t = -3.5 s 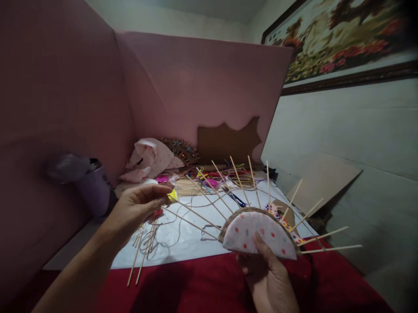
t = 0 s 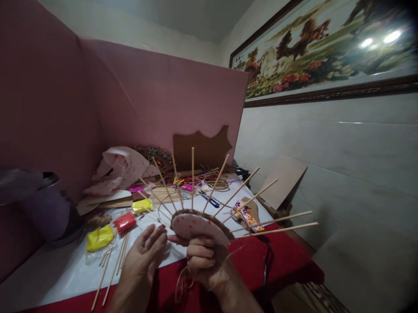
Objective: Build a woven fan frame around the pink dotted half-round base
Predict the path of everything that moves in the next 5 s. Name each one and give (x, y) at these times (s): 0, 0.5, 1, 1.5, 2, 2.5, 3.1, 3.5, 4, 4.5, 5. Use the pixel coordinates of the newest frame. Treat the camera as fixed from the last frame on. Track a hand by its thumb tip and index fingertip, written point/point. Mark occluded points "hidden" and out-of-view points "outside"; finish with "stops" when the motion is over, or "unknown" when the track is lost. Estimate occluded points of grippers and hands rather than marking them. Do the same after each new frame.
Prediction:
pink dotted half-round fan frame with sticks: (201, 223) (184, 236) (165, 232) (173, 242) (170, 239) (170, 239) (170, 239) (174, 237) (174, 239) (178, 237) (178, 237)
length of jute twine: (188, 278) (221, 266) (215, 251) (221, 243) (219, 243) (220, 245) (219, 243) (219, 241) (217, 243) (212, 249) (210, 251)
left hand: (168, 236)/(156, 224) (164, 249)/(164, 233) (145, 250)/(141, 234) (152, 260)/(146, 239) (147, 259)/(140, 237) unknown
right hand: (201, 223)/(182, 231) (184, 239)/(188, 256) (234, 218)/(216, 213) (222, 224)/(218, 223) (218, 234)/(212, 229) (221, 233)/(221, 244) (226, 229)/(220, 231) (225, 226)/(222, 228) (226, 224)/(221, 225) (227, 224)/(221, 225) (223, 220)/(221, 222)

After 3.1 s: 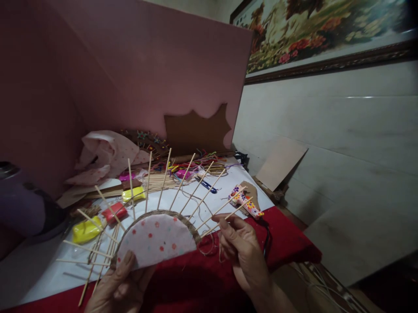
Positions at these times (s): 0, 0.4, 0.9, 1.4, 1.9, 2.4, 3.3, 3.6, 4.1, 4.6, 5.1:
pink dotted half-round fan frame with sticks: (156, 235) (160, 233) (161, 234) (165, 232) (164, 233) (164, 226) stops
floral hot glue gun: (246, 201) (246, 201) (246, 201) (246, 201) (246, 201) (246, 201) (246, 201) (246, 201) (246, 201) (251, 187) (243, 194)
length of jute twine: (212, 241) (212, 238) (209, 240) (205, 244) (202, 246) (206, 242) (217, 228) (220, 232) (227, 225) stops
left hand: (137, 253)/(133, 236) (141, 254)/(139, 235) (142, 254)/(142, 237) (150, 259)/(141, 238) (149, 267)/(142, 258) unknown
right hand: (221, 221)/(215, 222) (221, 216)/(217, 218) (221, 215)/(216, 214) (222, 213)/(217, 214) (218, 209)/(216, 210) (212, 208)/(211, 209) (213, 205)/(212, 209) (218, 211)/(214, 216) (259, 197)/(257, 198) (252, 193)/(250, 186) (237, 206)/(236, 207)

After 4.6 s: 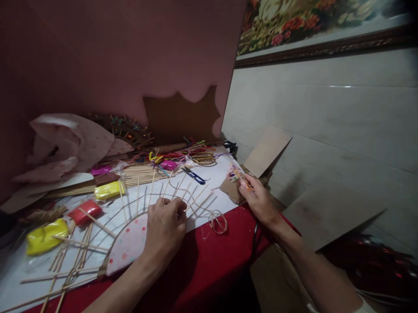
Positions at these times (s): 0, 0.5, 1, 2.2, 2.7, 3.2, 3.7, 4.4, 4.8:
floral hot glue gun: (240, 178) (232, 186) (213, 207) (210, 205) (210, 205) (210, 205) (213, 201) (229, 192) (235, 188)
left hand: (180, 212)/(186, 212) (182, 213)/(192, 208) (180, 212)/(185, 199) stops
right hand: (241, 184)/(239, 177) (226, 201)/(224, 201) (212, 218)/(217, 227) (208, 218)/(213, 226) (209, 218)/(214, 225) (208, 219)/(215, 226) (212, 213)/(211, 220) unknown

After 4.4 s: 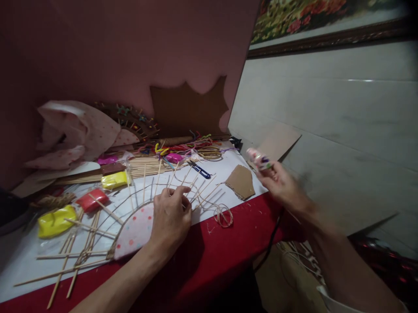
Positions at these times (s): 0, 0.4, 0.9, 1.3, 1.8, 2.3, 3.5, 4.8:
floral hot glue gun: (237, 186) (243, 183) (250, 187) stops
length of jute twine: (222, 215) (222, 215) (200, 202) (202, 201) (197, 198) stops

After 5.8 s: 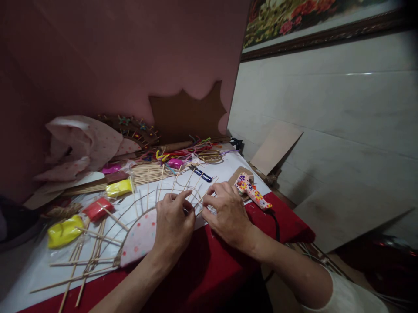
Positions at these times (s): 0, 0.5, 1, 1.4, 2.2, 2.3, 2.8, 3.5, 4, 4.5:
pink dotted half-round fan frame with sticks: (146, 229) (146, 229) (146, 229) (146, 229) (146, 229) (146, 229) (146, 229) (146, 229) (145, 228) (135, 223)
length of jute twine: (201, 202) (201, 202) (201, 202) (201, 203) (209, 207) (209, 207) (211, 210) (213, 213) (218, 224) (205, 207)
left hand: (189, 207)/(193, 192) (189, 207)/(193, 192) (188, 208)/(194, 192) (188, 208)/(194, 193) (189, 208)/(194, 193) (189, 208)/(194, 193) (190, 207)/(194, 193) (189, 207)/(194, 194) (186, 205)/(192, 192) (180, 197)/(182, 181)
right hand: (205, 206)/(205, 208) (205, 205)/(205, 207) (205, 206)/(206, 207) (206, 205)/(206, 206) (217, 210)/(217, 214) (218, 211)/(218, 215) (221, 213)/(221, 218) (222, 218)/(222, 223) (221, 229)/(226, 234) (203, 205)/(204, 212)

